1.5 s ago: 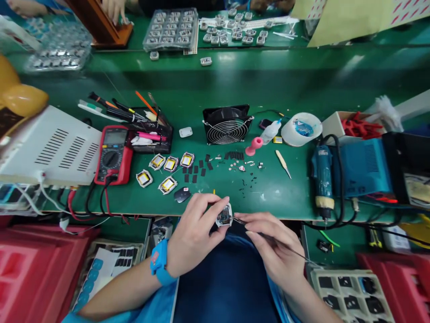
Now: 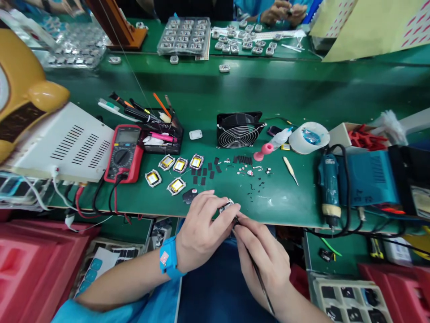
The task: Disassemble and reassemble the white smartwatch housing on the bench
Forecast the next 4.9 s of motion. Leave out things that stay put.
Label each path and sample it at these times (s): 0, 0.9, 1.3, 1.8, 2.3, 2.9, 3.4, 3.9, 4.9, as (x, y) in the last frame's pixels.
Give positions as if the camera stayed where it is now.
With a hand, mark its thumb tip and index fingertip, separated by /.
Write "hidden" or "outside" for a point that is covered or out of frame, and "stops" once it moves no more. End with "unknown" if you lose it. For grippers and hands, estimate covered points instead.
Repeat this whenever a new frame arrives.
white smartwatch housing: (228, 207) (231, 209) (232, 210) (231, 211) (229, 214) (222, 210) (223, 182) (218, 205) (220, 206)
black tweezers: (255, 267) (271, 251) (276, 252) (275, 258) (268, 262) (278, 235) (296, 203) stops
yellow-edged wired battery: hidden hidden hidden hidden hidden hidden hidden (219, 184) (232, 189)
left hand: (230, 215)/(237, 207) (231, 213)/(239, 204) (231, 215)/(238, 205) (231, 216)/(238, 206) (229, 216)/(235, 207) (223, 213)/(227, 195) (226, 188)/(220, 180) (217, 210)/(220, 210) (221, 214)/(218, 209)
right hand: (242, 243)/(232, 227) (247, 235)/(241, 230) (251, 233)/(244, 230) (249, 235)/(242, 231) (245, 238)/(237, 232) (255, 223)/(251, 224) (283, 199)/(276, 205) (283, 197)/(279, 209) (231, 197)/(227, 199)

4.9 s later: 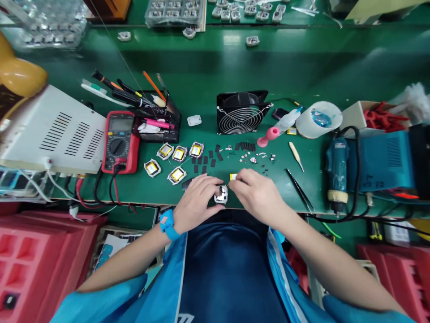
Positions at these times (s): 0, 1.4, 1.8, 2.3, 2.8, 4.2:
black tweezers: (300, 189) (291, 180) (263, 193) (247, 196) (244, 198) (316, 188)
left hand: (223, 203)/(220, 198) (222, 199)/(215, 202) (223, 200)/(219, 202) (224, 201)/(219, 196) (223, 201)/(218, 197) (225, 199)/(232, 189)
right hand: (233, 185)/(229, 187) (291, 185)/(300, 193) (251, 202)/(248, 197) (234, 198)/(229, 193) (233, 200)/(227, 193) (235, 201)/(228, 199)

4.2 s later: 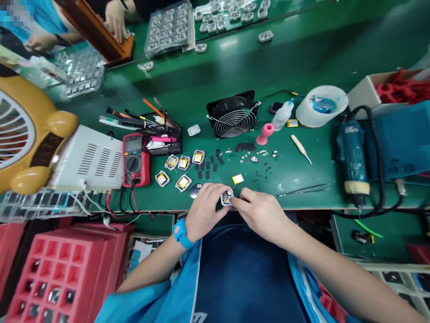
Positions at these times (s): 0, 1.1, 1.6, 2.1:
black smartwatch screen: (195, 191) (194, 195) (162, 190) (199, 202)
left hand: (228, 201)/(233, 190) (195, 195)/(195, 190) (161, 195)/(155, 189) (192, 201)/(198, 192)

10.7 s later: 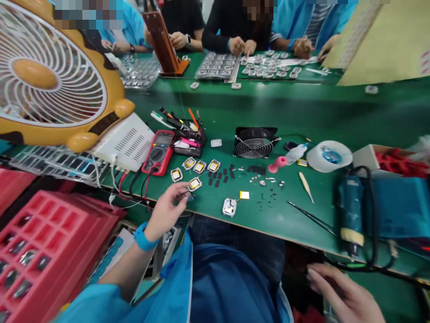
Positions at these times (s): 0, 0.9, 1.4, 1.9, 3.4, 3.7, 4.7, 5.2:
white smartwatch housing: (230, 207) (230, 207) (230, 207) (230, 207) (216, 186) stops
black tweezers: (312, 218) (307, 212) (312, 213) (312, 213) (312, 213) (294, 204) (394, 202) outside
black smartwatch screen: (186, 195) (174, 191) (243, 227) (252, 250) (209, 198) (208, 200) (231, 205) (231, 205)
yellow-edged wired battery: (245, 195) (245, 195) (245, 195) (245, 195) (230, 182) (232, 179) stops
yellow sheet of red stickers: (393, 40) (393, 40) (393, 40) (393, 40) (393, 40) (393, 40) (393, 40) outside
left hand: (190, 198)/(191, 185) (174, 190)/(174, 180) (241, 227)/(245, 213) (253, 257)/(258, 240) (216, 196)/(220, 184) (207, 205)/(206, 203) (198, 155)/(196, 162) (417, 23)/(396, 8)
right hand: (312, 280)/(306, 277) (305, 212)/(306, 212) (252, 233)/(248, 234) (256, 246)/(255, 256) (232, 185)/(229, 180) (284, 201)/(284, 199) unknown

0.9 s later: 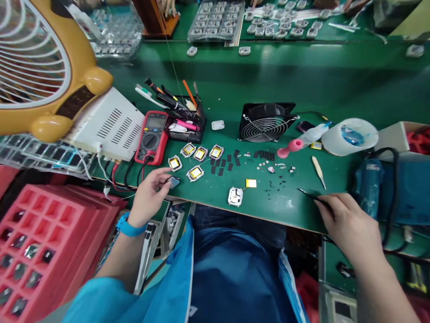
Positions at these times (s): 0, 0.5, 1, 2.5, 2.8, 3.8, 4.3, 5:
white smartwatch housing: (235, 196) (235, 196) (235, 196) (220, 176) (219, 172) stops
black tweezers: (320, 200) (332, 205) (332, 205) (332, 205) (311, 194) outside hidden hidden
black smartwatch screen: (173, 182) (253, 220) (264, 245) (213, 190) (211, 191) (237, 194) stops
yellow-edged wired battery: (251, 183) (251, 183) (251, 183) (235, 171) (238, 167) stops
left hand: (173, 182)/(171, 170) (251, 220)/(254, 205) (269, 257)/(271, 235) (219, 187)/(224, 173) (211, 196)/(210, 194) (199, 142)/(198, 151) outside unknown
right hand: (318, 200)/(317, 199) (263, 227)/(259, 228) (269, 241)/(266, 250) (237, 174)/(233, 168) (296, 190)/(296, 187) unknown

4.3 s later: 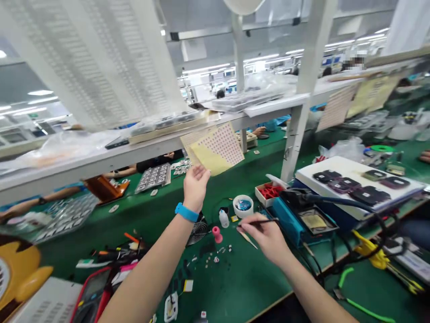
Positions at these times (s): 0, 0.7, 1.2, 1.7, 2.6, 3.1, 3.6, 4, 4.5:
black tweezers: (261, 222) (239, 147) (235, 150) (234, 151) (244, 156) (248, 298) (232, 297) (230, 298) (236, 300)
black smartwatch screen: (201, 319) (201, 319) (201, 319) (201, 319) (201, 319) (201, 319) outside stops
yellow sheet of red stickers: (218, 149) (229, 145) (227, 145) (225, 146) (223, 148) (235, 160) stops
small red-marked sticker: hidden hidden hidden hidden hidden (227, 316) (218, 314) stops
left hand: (210, 171)/(202, 168) (208, 145)/(200, 148) (209, 148)/(202, 149) (210, 148)/(201, 147) (203, 150)/(192, 149) outside/(192, 311) outside outside outside/(224, 320)
right hand: (242, 224)/(242, 229) (221, 146)/(220, 147) (220, 149)/(217, 150) (220, 150)/(217, 152) (225, 153)/(222, 156) (241, 308)/(240, 313) (227, 310)/(229, 316) (224, 310)/(226, 318) (233, 311)/(231, 316)

